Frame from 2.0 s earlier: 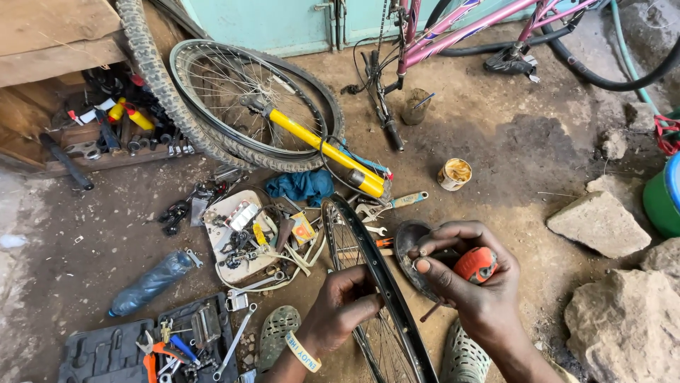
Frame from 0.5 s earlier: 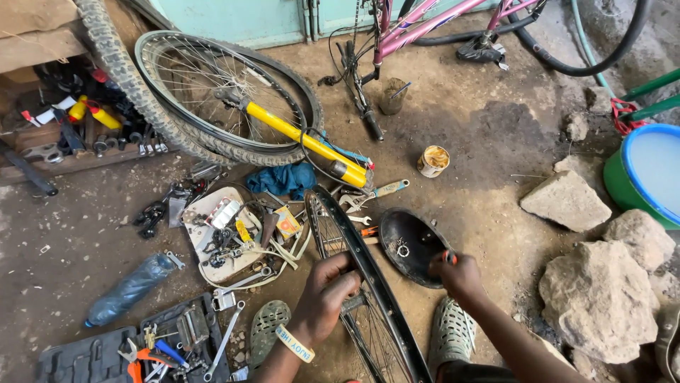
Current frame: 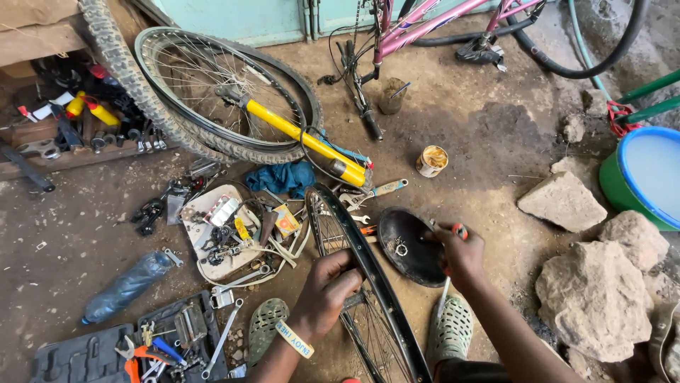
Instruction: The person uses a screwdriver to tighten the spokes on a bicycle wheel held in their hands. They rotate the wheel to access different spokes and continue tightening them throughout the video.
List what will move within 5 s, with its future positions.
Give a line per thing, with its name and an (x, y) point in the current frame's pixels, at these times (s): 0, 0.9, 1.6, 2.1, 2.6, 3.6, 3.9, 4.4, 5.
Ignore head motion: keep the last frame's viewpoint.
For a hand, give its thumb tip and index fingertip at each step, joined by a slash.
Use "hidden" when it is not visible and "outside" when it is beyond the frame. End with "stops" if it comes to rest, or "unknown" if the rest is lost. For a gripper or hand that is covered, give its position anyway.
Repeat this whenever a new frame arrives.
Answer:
black spoked bicycle wheel without tire: (367, 294) (371, 283) (370, 282) (375, 282) (371, 279) (348, 291) (336, 310) (322, 349) (327, 349)
orange-handled screwdriver: (455, 245) (399, 240) (406, 250) (412, 244) (407, 259) (434, 257) (412, 278) (374, 345) (380, 324)
left hand: (362, 276)/(354, 287) (389, 291)/(392, 293) (371, 259)/(373, 265) (381, 272)/(389, 274) (367, 284)/(369, 287) (376, 296)/(370, 300) (372, 306)/(352, 312) (363, 345)/(356, 328) (371, 341)/(367, 320)
right hand: (437, 229)/(437, 225) (371, 235)/(377, 246) (381, 248)/(380, 243) (378, 230)/(396, 255) (374, 234)/(387, 252) (447, 218)/(464, 214) (402, 263)/(424, 243) (355, 312)/(396, 330) (356, 292)/(399, 306)

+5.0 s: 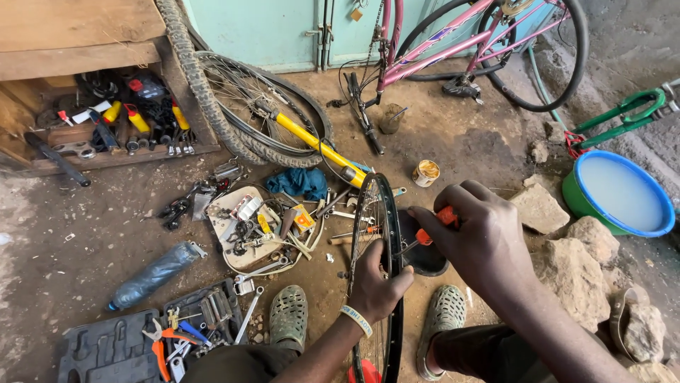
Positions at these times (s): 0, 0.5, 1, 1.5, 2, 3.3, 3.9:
orange-handled screwdriver: (429, 231) (428, 243) (425, 249) (434, 235) (427, 244) (424, 246) (432, 239)
right hand: (414, 211)/(442, 218) (415, 253)/(418, 244) (438, 245)/(424, 255) (443, 235)/(437, 227) (434, 246)/(427, 248) (423, 253)/(436, 251) (433, 244)/(436, 237)

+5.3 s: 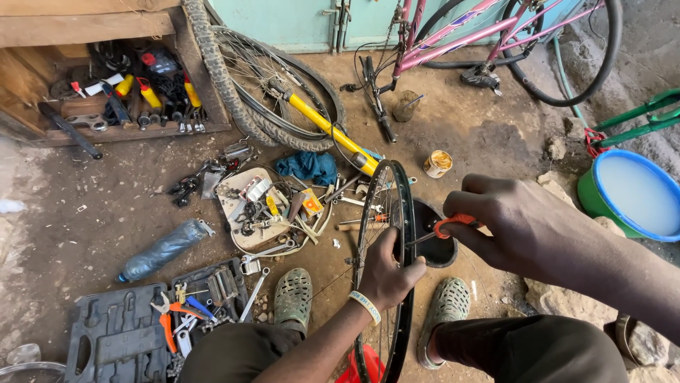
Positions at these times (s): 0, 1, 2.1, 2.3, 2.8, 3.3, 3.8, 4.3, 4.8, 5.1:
right hand: (446, 228)/(455, 226) (444, 230)/(454, 227) (443, 235)/(442, 230) (435, 252)/(460, 218) (442, 239)/(462, 231) (440, 249)/(432, 203) (437, 233)/(474, 229) (453, 252)/(440, 206) (446, 224)/(464, 219) (447, 230)/(479, 220)

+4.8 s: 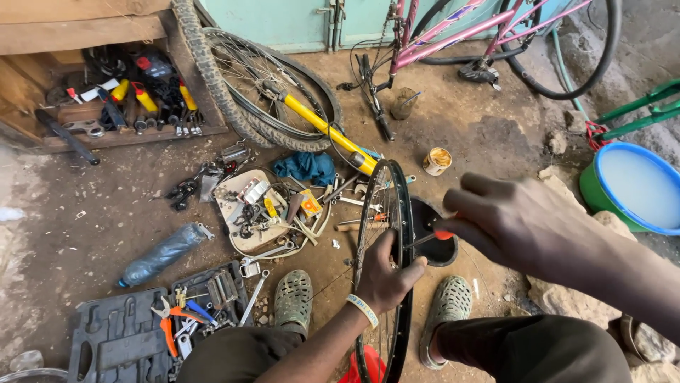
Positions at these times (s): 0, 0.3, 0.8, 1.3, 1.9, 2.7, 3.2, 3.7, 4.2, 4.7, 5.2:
black spoked bicycle wheel without tire: (384, 271) (386, 270) (386, 269) (395, 266) (402, 244) (416, 240) stops
orange-handled screwdriver: (443, 232) (448, 226) (446, 232) (505, 180) (442, 220) (451, 218) stops
left hand: (421, 260)/(415, 252) (425, 260)/(417, 255) (424, 260)/(419, 248) (402, 245)/(396, 270) (403, 256)/(409, 251) (421, 253)/(429, 251) (425, 248)/(430, 249) (426, 251)/(431, 248) (417, 254)/(419, 250) (410, 255)/(413, 250) (418, 257)/(427, 255)
right hand: (442, 225)/(461, 219) (444, 231)/(476, 221) (460, 249)/(439, 227) (509, 191)/(517, 164) (413, 193)/(425, 196) (427, 189)/(437, 195) stops

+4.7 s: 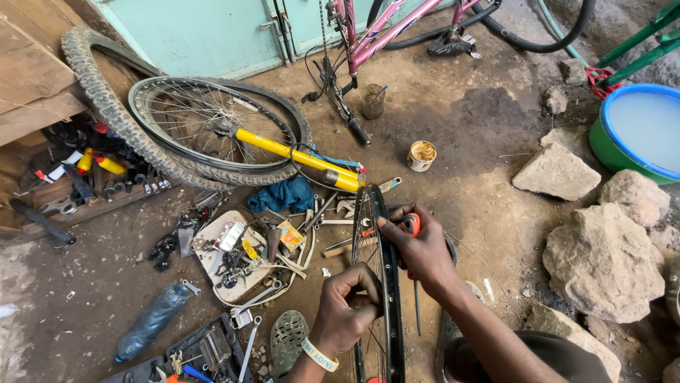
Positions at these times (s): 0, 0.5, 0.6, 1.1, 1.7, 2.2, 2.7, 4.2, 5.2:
black spoked bicycle wheel without tire: (379, 285) (380, 285) (380, 286) (381, 285) (381, 286) (369, 283) (369, 285) (362, 283) (367, 286)
orange-handled screwdriver: (412, 250) (415, 250) (415, 250) (416, 250) (417, 251) (402, 251) (399, 277) (406, 249) (400, 275)
left hand: (374, 307)/(373, 304) (383, 307)/(391, 305) (384, 308)/(372, 303) (383, 311)/(385, 307) (386, 308)/(395, 308) (368, 284)/(367, 280) (373, 284)/(377, 279) (372, 286)/(372, 276) (380, 285)/(377, 282)
right hand: (379, 220)/(394, 222) (382, 220)/(396, 223) (382, 221)/(395, 222) (383, 219)/(397, 222) (385, 219)/(398, 221) (373, 259)/(375, 249) (380, 283)/(373, 274) (384, 255)/(383, 252) (381, 288)/(388, 280)

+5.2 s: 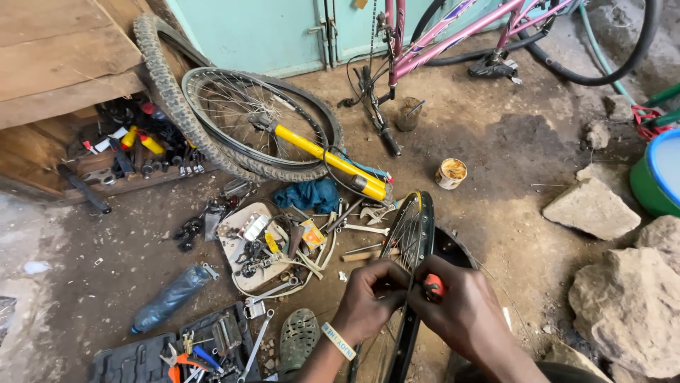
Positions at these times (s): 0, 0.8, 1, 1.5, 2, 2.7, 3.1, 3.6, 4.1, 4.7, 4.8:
black spoked bicycle wheel without tire: (398, 293) (386, 289) (387, 290) (389, 291) (390, 294) (383, 293) (383, 280) (391, 288) (399, 289) (411, 284) (412, 285)
orange-handled screwdriver: (433, 286) (436, 281) (441, 276) (432, 296) (421, 310) (471, 282) (453, 315) (464, 240) (446, 241) (445, 229) (440, 232)
left hand: (410, 295)/(408, 291) (396, 292)/(395, 291) (400, 290)/(402, 287) (408, 300)/(406, 298) (401, 283)/(404, 288) (386, 280)/(391, 283) (391, 280)/(402, 276) (400, 277)/(396, 281) (415, 276)/(416, 275) (431, 289)/(436, 290) (428, 292)/(435, 293)
right hand: (414, 296)/(420, 290) (408, 278)/(406, 278) (413, 277)/(408, 278) (407, 302)/(404, 289) (410, 303)/(407, 299) (452, 258)/(451, 258) (446, 288)/(444, 292) (449, 195)/(447, 198) (416, 237)/(421, 240) (417, 230)/(422, 230) (412, 230)/(418, 232)

